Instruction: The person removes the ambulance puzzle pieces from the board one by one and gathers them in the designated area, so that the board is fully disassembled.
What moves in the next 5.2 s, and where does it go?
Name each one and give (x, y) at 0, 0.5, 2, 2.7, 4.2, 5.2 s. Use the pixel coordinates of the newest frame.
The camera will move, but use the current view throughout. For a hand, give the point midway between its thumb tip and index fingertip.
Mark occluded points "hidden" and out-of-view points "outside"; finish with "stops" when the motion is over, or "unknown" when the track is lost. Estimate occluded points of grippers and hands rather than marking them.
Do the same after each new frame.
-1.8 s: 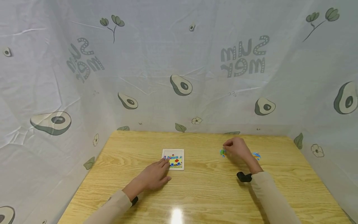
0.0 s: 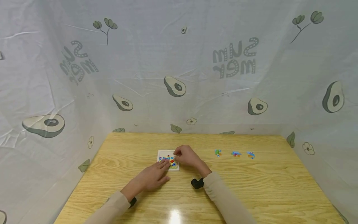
puzzle piece with red cross: (173, 160) (173, 160) (174, 159) (174, 159) (175, 158) (187, 146)
right hand: (178, 157) (177, 160) (177, 160) (178, 159) (179, 156) (193, 144)

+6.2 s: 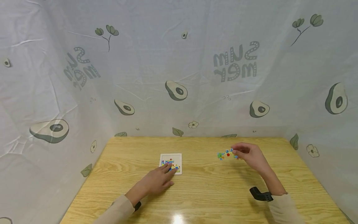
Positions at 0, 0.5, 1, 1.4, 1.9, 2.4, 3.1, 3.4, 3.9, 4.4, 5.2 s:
puzzle piece with red cross: (229, 153) (244, 157) (251, 164) (255, 166) (260, 169) stops
right hand: (235, 150) (250, 154) (256, 161) (262, 163) (267, 165) (267, 166) (266, 169) (266, 169) (259, 152) (227, 147) (186, 153)

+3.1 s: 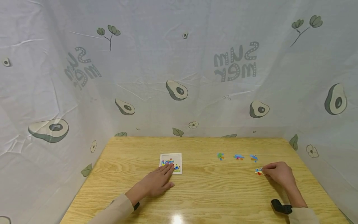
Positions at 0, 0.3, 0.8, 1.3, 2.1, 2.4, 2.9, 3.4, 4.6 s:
right hand: (266, 169) (266, 169) (258, 153) (227, 147) (186, 153) (181, 155) (177, 161) stops

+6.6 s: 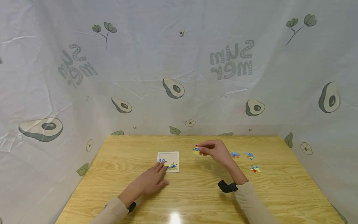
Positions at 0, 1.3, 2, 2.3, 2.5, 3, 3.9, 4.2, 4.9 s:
yellow puzzle piece with red siren: (196, 151) (236, 165) (239, 164) (239, 164) (239, 165) (239, 165) stops
right hand: (202, 148) (241, 163) (243, 162) (244, 163) (244, 164) (243, 164) (243, 147) (232, 141) (196, 146)

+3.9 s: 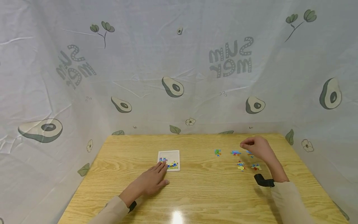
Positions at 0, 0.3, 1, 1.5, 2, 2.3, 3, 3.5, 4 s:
right hand: (243, 145) (232, 139) (196, 144) (177, 152) (169, 156) (166, 158) stops

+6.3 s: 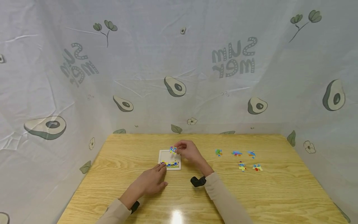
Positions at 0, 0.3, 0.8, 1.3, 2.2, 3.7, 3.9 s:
puzzle piece with blue windshield: (173, 151) (178, 150) (192, 150) (203, 153) (221, 162) (221, 165) (221, 165)
right hand: (178, 149) (184, 148) (197, 149) (208, 152) (226, 159) (226, 164) (226, 164)

